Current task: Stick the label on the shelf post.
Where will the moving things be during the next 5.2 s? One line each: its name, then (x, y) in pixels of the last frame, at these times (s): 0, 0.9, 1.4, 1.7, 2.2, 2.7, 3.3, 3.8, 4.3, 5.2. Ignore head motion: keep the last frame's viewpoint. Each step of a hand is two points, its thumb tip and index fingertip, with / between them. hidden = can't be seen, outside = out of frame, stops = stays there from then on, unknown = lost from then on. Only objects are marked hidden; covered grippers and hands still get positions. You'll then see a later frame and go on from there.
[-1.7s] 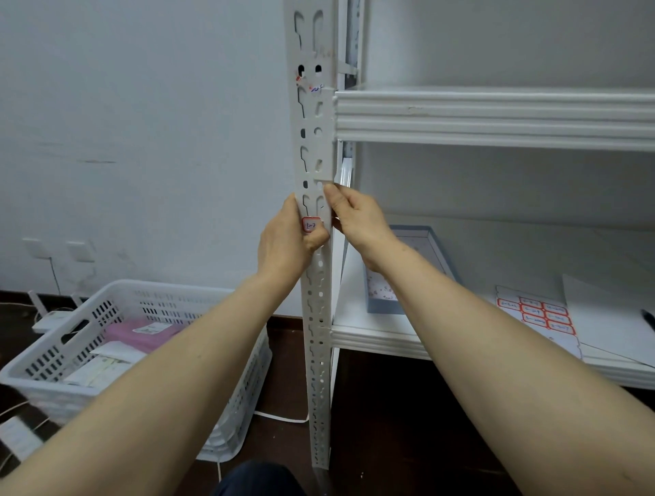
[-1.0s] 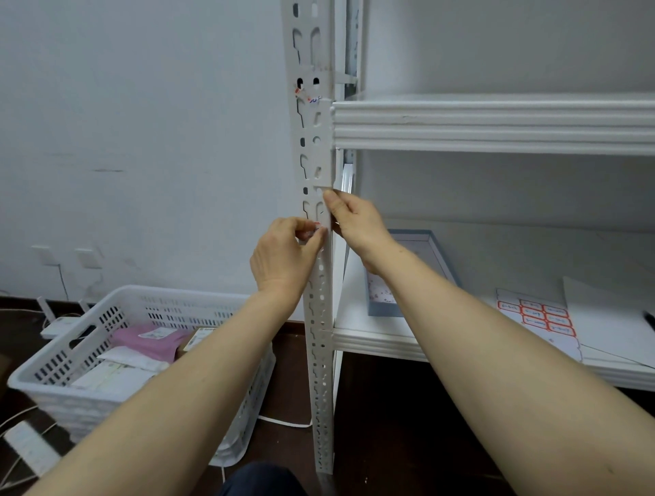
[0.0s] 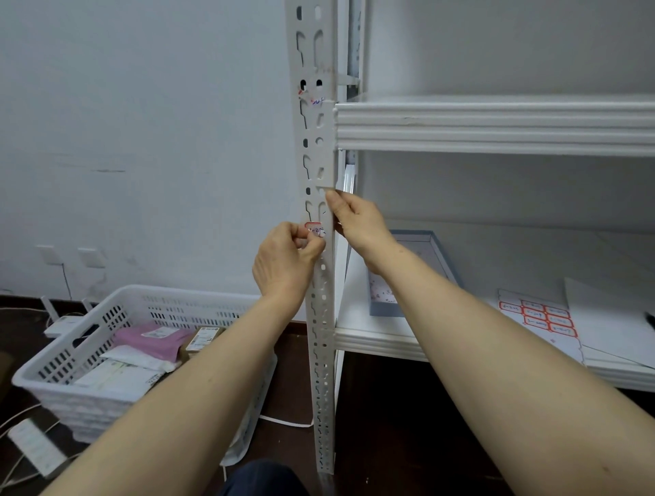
small label paper scrap: (309, 234) (410, 246) (429, 254) (435, 252) (432, 249) hidden hidden hidden hidden hidden
left hand: (314, 234)/(309, 238) (411, 250)/(413, 262) (427, 265)/(431, 265) (422, 264)/(427, 266) (410, 265)/(406, 266) (413, 264)/(410, 269) (415, 261)/(410, 266) (367, 239)/(375, 251) (322, 218)/(323, 211) (320, 221)/(321, 217)
right hand: (323, 191)/(313, 200) (414, 262)/(405, 243) (430, 258)/(429, 256) (433, 254)/(434, 258) (433, 251)/(435, 257) (437, 270)/(438, 265) (431, 257)/(444, 270) (394, 223)/(383, 245) (324, 201)/(313, 206) (327, 201)/(315, 208)

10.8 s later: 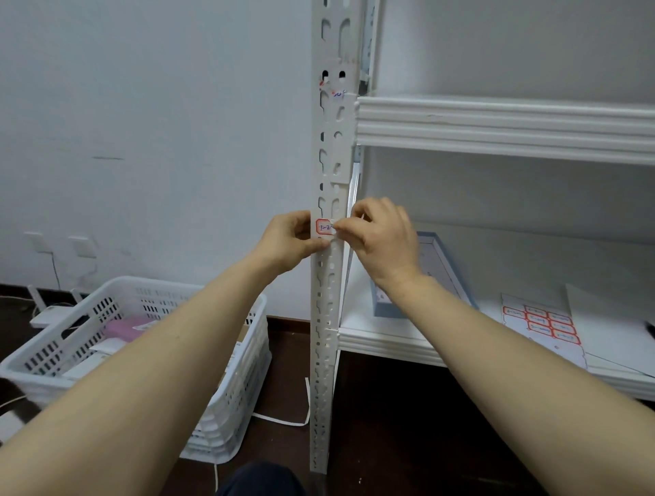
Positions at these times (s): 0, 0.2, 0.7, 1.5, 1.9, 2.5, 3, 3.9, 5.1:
small label paper scrap: hidden hidden hidden (384, 236) (432, 244) (446, 250) hidden hidden hidden
left hand: (327, 242)/(330, 220) (327, 241)/(330, 221) (326, 241)/(328, 226) (366, 245)/(366, 247) (434, 245)/(426, 241) (435, 242)/(425, 260) (434, 259)/(427, 271) (439, 244)/(433, 252) (330, 226)/(327, 223)
right hand: (340, 225)/(341, 227) (345, 224)/(346, 231) (347, 220)/(342, 228) (384, 237)/(380, 240) (429, 245)/(429, 247) (449, 249)/(442, 250) (456, 254)/(448, 256) (435, 260)/(430, 253) (330, 236)/(329, 219)

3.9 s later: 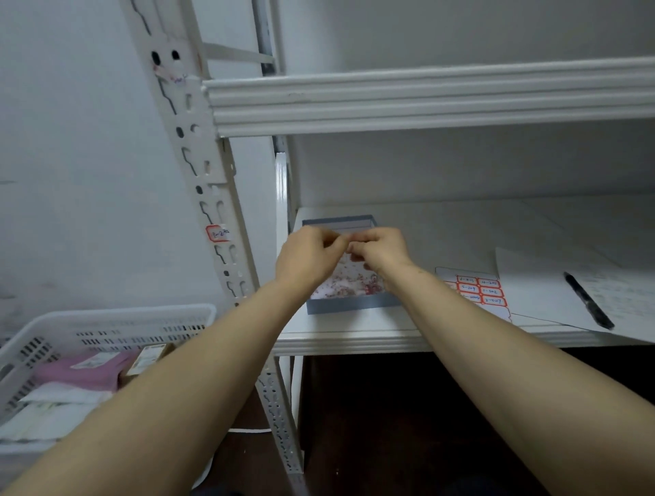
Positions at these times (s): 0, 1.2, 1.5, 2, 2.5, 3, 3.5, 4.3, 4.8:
small label paper scrap: hidden hidden hidden hidden hidden hidden hidden (203, 244) (297, 252)
left hand: (345, 231)/(344, 240) (218, 232)/(215, 229) (216, 233)/(207, 236) (215, 231)/(211, 236) (216, 230)/(216, 236) (210, 230)/(184, 214) (209, 226)/(211, 229) (209, 248)/(209, 253) (298, 257)/(302, 266)
right hand: (349, 247)/(343, 241) (222, 242)/(220, 223) (221, 242)/(221, 221) (223, 240)/(224, 221) (223, 240)/(224, 220) (225, 243)/(223, 220) (226, 242)/(225, 220) (226, 247)/(226, 220) (315, 260)/(292, 248)

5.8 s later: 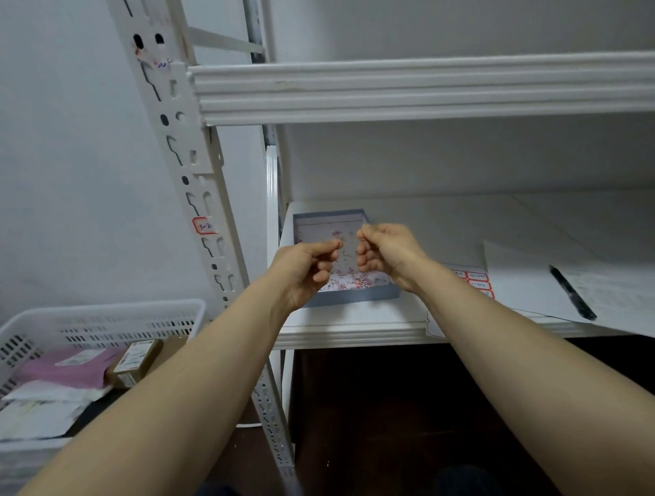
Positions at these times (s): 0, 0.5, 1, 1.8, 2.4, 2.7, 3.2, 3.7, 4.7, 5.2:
left hand: (338, 249)/(343, 250) (337, 253)/(335, 256) (338, 251)/(333, 255) (321, 236)/(330, 252) (198, 219)/(169, 210) (206, 217)/(215, 217) (204, 223)/(209, 227) (209, 220)/(210, 227) (192, 222)/(181, 213) (207, 215)/(210, 229)
right hand: (363, 229)/(358, 240) (360, 237)/(360, 251) (379, 247)/(365, 245) (345, 246)/(337, 237) (211, 206)/(200, 203) (203, 179)/(208, 188) (209, 180)/(212, 184) stops

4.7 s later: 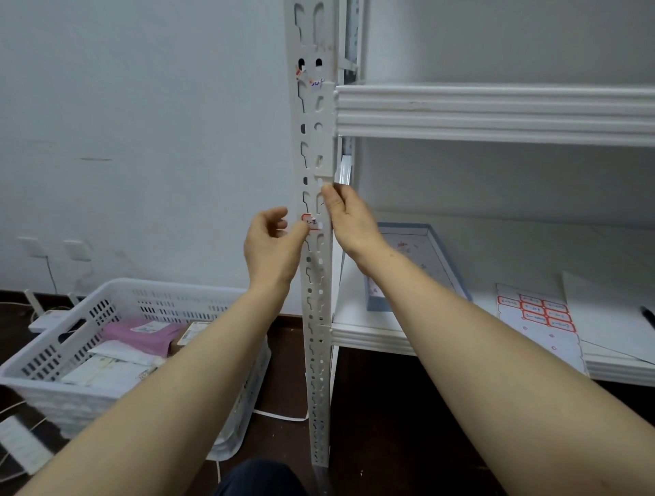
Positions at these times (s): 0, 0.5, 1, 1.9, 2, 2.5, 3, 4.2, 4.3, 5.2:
small label paper scrap: hidden hidden hidden (313, 224) (318, 225) (385, 238) (430, 241) hidden hidden hidden
left hand: (303, 218)/(292, 209) (317, 213)/(318, 225) (316, 219)/(314, 231) (313, 223)/(316, 230) (317, 223)/(320, 223) (385, 244)/(387, 249) (431, 248)/(440, 250) (434, 252)/(427, 262) (428, 244)/(426, 260) (311, 209)/(303, 203)
right hand: (325, 184)/(321, 185) (326, 183)/(322, 185) (326, 184)/(323, 185) (326, 183)/(322, 185) (327, 188)/(320, 190) (388, 243)/(376, 234) (433, 248)/(430, 234) (456, 267)/(436, 256) (441, 259)/(436, 251) (324, 190)/(315, 193)

